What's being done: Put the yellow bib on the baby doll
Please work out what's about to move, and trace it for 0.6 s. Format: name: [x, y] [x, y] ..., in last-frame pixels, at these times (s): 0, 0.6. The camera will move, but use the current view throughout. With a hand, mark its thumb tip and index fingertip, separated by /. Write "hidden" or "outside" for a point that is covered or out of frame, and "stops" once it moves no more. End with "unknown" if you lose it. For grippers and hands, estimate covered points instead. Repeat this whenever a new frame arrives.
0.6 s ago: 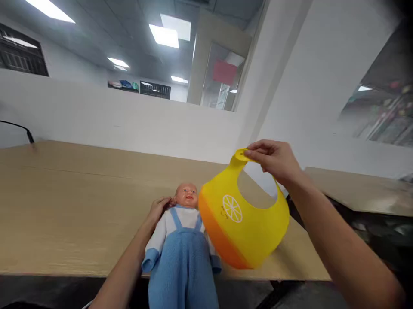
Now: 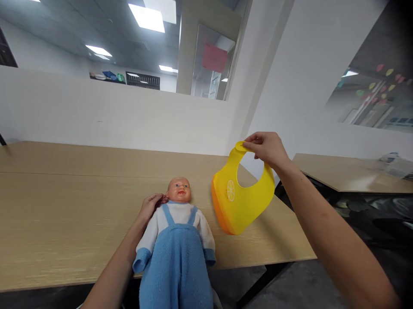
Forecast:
yellow silicone bib with orange pocket: [239, 197] [233, 216]
right hand: [242, 146]/[245, 146] [257, 201]/[260, 199]

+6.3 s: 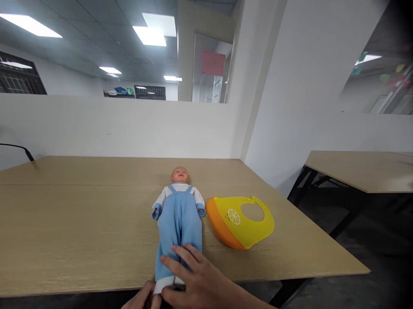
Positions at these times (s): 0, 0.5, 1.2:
right hand: [176, 292]/[168, 286] [169, 290]/[169, 278] [176, 285]/[178, 284]

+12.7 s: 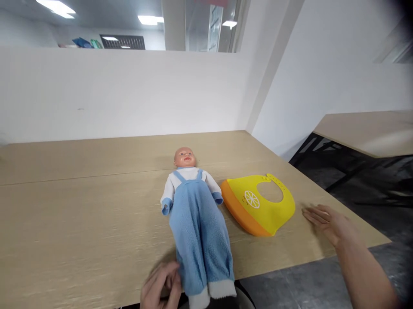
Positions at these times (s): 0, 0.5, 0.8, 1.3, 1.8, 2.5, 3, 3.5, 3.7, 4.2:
yellow silicone bib with orange pocket: [257, 204] [256, 204] [256, 203] outside [199, 191] [189, 182] [189, 185] stops
left hand: [176, 270]/[181, 262] [180, 260]/[183, 254] [174, 256]/[179, 255] [197, 224]/[199, 205] [175, 171]/[175, 171] [172, 167]/[172, 168] [176, 164]/[176, 165] [174, 163]/[175, 164] [175, 163]/[175, 164] [179, 164]/[179, 163]
right hand: [318, 197]/[316, 207] [278, 195]/[278, 192] [271, 175]/[275, 170] [282, 164]/[282, 138] [219, 151]/[214, 146] [201, 158]/[197, 156] [196, 164]/[199, 157] [195, 162]/[199, 157] [194, 162]/[197, 157] [194, 164]/[191, 161]

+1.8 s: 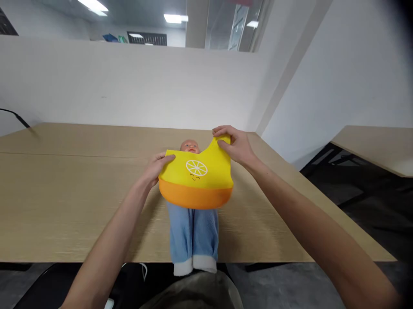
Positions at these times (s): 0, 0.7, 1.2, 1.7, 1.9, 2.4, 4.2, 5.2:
right hand: [221, 142]/[215, 137] [205, 152]/[202, 150] [200, 158]/[204, 153] [199, 156]/[203, 152] [198, 155]/[202, 152] [197, 157]/[195, 154] unknown

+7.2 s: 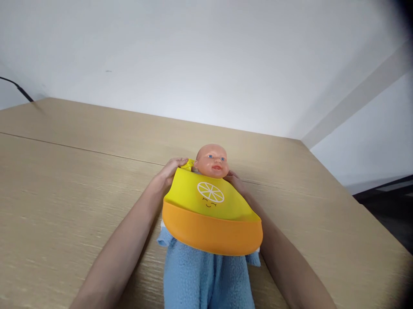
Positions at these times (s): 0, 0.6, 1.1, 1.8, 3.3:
yellow silicone bib with orange pocket: [212, 212] [210, 211] [211, 212] [210, 212] [206, 202]
left hand: [192, 160]/[194, 165] [193, 164]/[194, 167] [189, 169]/[189, 169] [192, 171]/[194, 163] [184, 179]/[188, 171]
right hand: [219, 177]/[215, 171] [218, 176]/[213, 170] [219, 176]/[216, 169] [219, 176]/[214, 171] [232, 183]/[226, 176]

